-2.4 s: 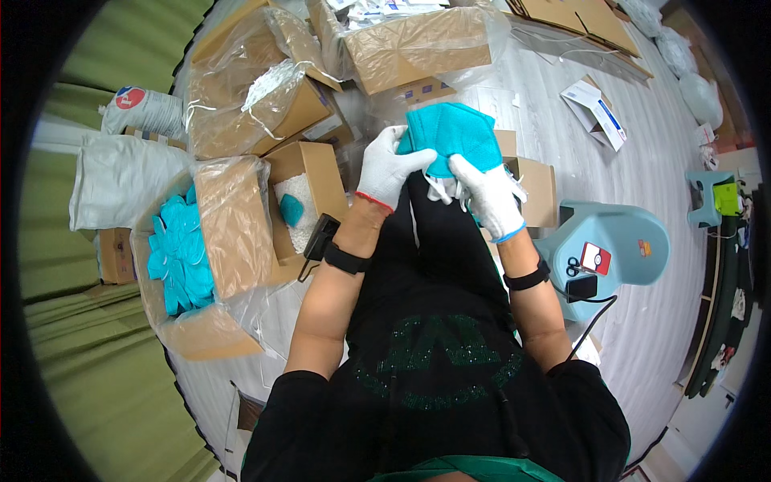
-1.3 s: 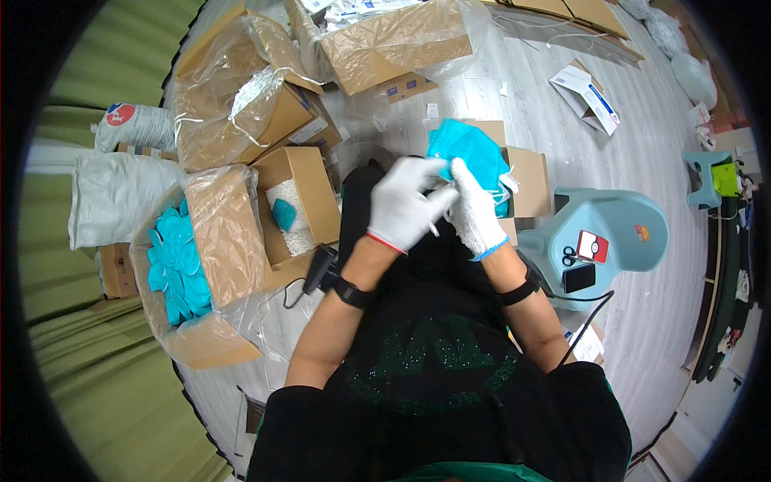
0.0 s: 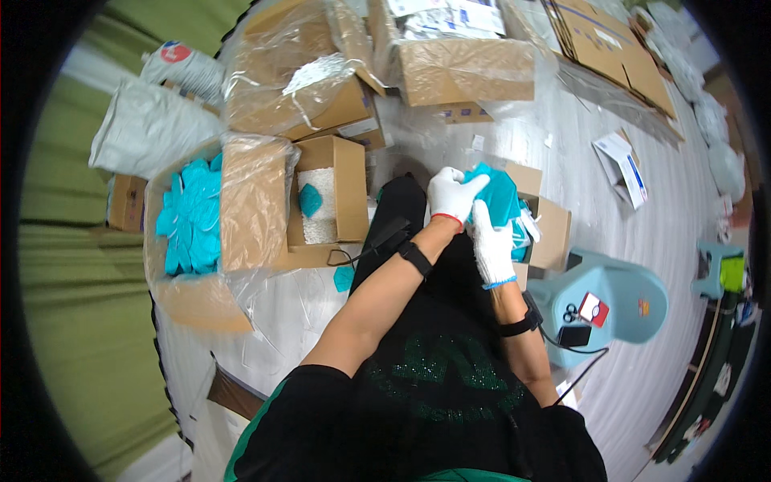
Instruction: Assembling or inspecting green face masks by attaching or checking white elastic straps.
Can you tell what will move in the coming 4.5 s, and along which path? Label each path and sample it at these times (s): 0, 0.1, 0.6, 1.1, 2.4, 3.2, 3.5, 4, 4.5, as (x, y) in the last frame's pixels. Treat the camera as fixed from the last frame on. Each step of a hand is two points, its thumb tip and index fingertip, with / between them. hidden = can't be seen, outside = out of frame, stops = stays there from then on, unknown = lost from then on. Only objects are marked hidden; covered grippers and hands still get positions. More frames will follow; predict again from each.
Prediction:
stack of teal face masks: (495, 195) (482, 200) (471, 254) (144, 170) hidden hidden hidden hidden hidden
bunch of white elastic straps: hidden hidden (443, 194) hidden (396, 216) (398, 255) (388, 249) (389, 253) (418, 242)
left hand: (481, 178)/(463, 183) (468, 179)/(454, 182) (425, 165)/(423, 172) (446, 187)/(446, 186) (353, 181)/(358, 202) (372, 223)/(366, 249) (346, 222)/(350, 247) (375, 231)/(383, 214) (422, 232)/(425, 242)
right hand: (479, 203)/(479, 205) (470, 210)/(472, 208) (470, 262)/(477, 241) (179, 196)/(199, 199) (439, 211)/(436, 208) (417, 231)/(398, 242) (422, 229)/(417, 229) (404, 241)/(406, 238) (422, 225)/(417, 223)

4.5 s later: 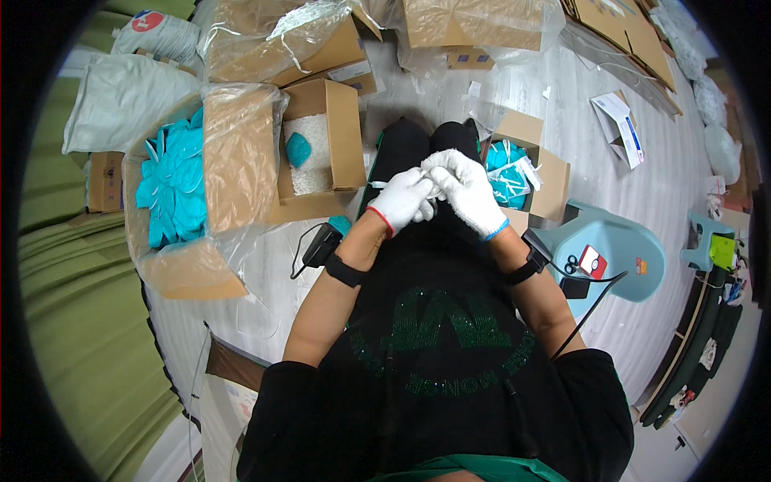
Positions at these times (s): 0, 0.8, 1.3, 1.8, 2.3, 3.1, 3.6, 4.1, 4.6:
bunch of white elastic straps: (430, 188) (433, 182) (438, 194) (432, 193) (422, 186) (428, 178) (441, 167) (423, 164) (411, 159)
left hand: (433, 178)/(436, 189) (425, 167)/(426, 175) (436, 175)/(431, 185) (430, 176)/(428, 192) (413, 162)/(420, 172) (408, 180)/(406, 197) (432, 136)/(440, 136) (421, 149)/(417, 159) (407, 161)/(402, 165)
right hand: (435, 170)/(429, 168) (446, 166)/(441, 173) (470, 148)/(468, 165) (547, 127)/(537, 135) (478, 151)/(481, 149) (527, 121)/(526, 119) (460, 154)/(459, 155) (419, 172)/(421, 169) (428, 206)/(431, 219)

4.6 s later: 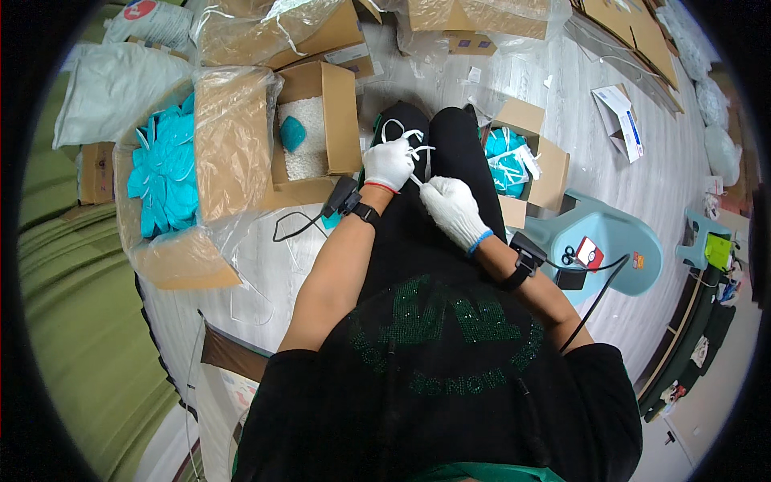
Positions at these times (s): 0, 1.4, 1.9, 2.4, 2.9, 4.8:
bunch of white elastic straps: (410, 145) (415, 140) (407, 139) (401, 150) (304, 191) hidden
left hand: (405, 146)/(400, 150) (414, 148)/(407, 153) (412, 151)/(403, 156) (389, 140)/(384, 149) (281, 166)/(296, 177) (342, 86)/(340, 72)
right hand: (427, 193)/(430, 207) (452, 211)/(452, 223) (415, 158)/(419, 166) (395, 166)/(399, 180) (342, 138)/(339, 154) (510, 188)/(516, 186)

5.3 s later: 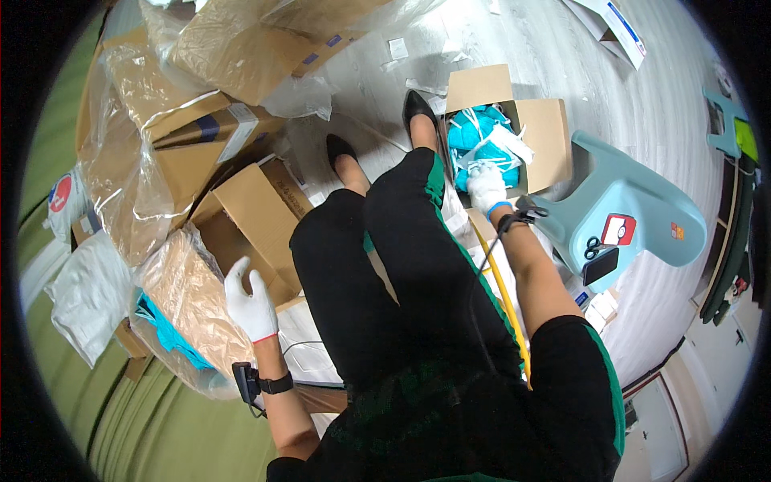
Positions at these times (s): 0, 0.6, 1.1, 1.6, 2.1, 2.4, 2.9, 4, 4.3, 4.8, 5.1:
stack of teal face masks: (493, 164) (521, 211) (488, 257) (440, 233) (382, 192) (431, 356) (380, 256) (276, 316) (179, 360) hidden hidden
bunch of white elastic straps: hidden hidden (499, 296) (449, 295) (442, 176) (544, 123) hidden (526, 89) (509, 146) (427, 334) (420, 323)
left hand: (251, 271)/(244, 259) (476, 212)/(468, 193) (448, 256)/(446, 242) (403, 259)/(402, 217) (418, 194)/(421, 204) (388, 347)/(419, 354) (333, 256)/(352, 223) (269, 318)/(279, 309) (175, 352)/(179, 325) (355, 328)/(304, 287) (408, 316)/(366, 266)
right hand: (476, 184)/(478, 181) (546, 215)/(541, 196) (525, 250)/(519, 227) (460, 267)/(451, 249) (459, 119)/(457, 143) (555, 103)/(527, 106) (423, 261)/(425, 240) (567, 65)/(555, 75) (560, 176)/(544, 177) (417, 280)/(399, 314) (401, 292)/(389, 318)

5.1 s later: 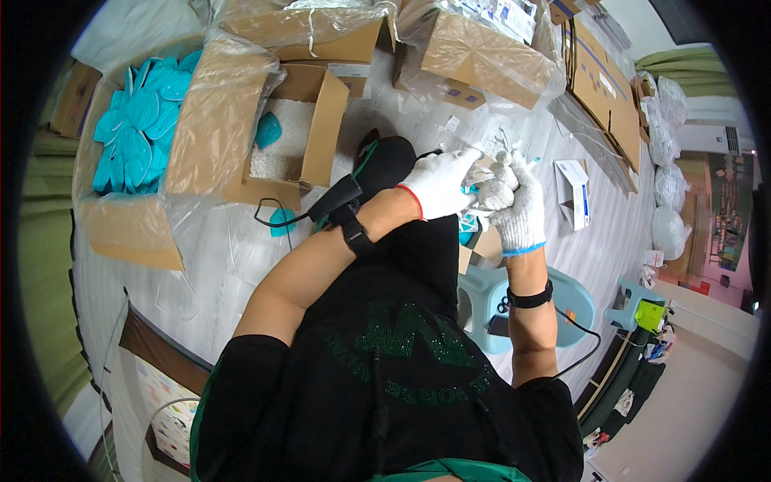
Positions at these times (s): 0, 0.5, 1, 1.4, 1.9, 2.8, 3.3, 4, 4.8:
bunch of white elastic straps: (485, 193) (476, 200) (480, 200) (450, 240) (518, 293) (498, 227) (472, 224) (489, 287) (411, 135)
left hand: (472, 193)/(474, 155) (462, 186)/(464, 188) (457, 201)/(451, 201) (433, 265)/(433, 260) (362, 220)/(362, 217) (480, 238)/(473, 254) (459, 245)/(444, 254) (342, 233)/(339, 232) (411, 161)/(402, 141)
right hand: (517, 153)/(508, 159) (520, 156)/(514, 160) (520, 153)/(508, 156) (443, 259)/(458, 266) (512, 279)/(513, 285) (534, 178)/(534, 192) (480, 209)/(479, 207) (481, 295)/(484, 308) (423, 128)/(407, 130)

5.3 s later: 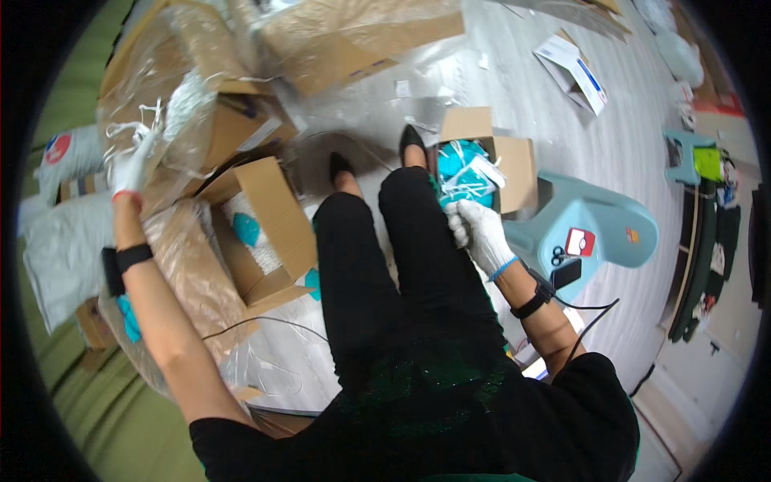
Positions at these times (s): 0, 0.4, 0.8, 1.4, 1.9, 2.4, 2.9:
stack of teal face masks: hidden hidden hidden (474, 169) (473, 174) (508, 166) (485, 197)
left hand: (149, 137)/(145, 139) (225, 163)/(217, 159) (285, 234)/(287, 233) (296, 220)/(298, 218) (294, 244)/(295, 243) (345, 182)/(348, 167) (455, 206)/(446, 206)
right hand: (461, 203)/(450, 210) (475, 197)/(472, 188) (478, 166)/(496, 158) (489, 175)/(494, 178) (464, 176)/(475, 179) (498, 169)/(501, 166) (518, 213)/(514, 196)

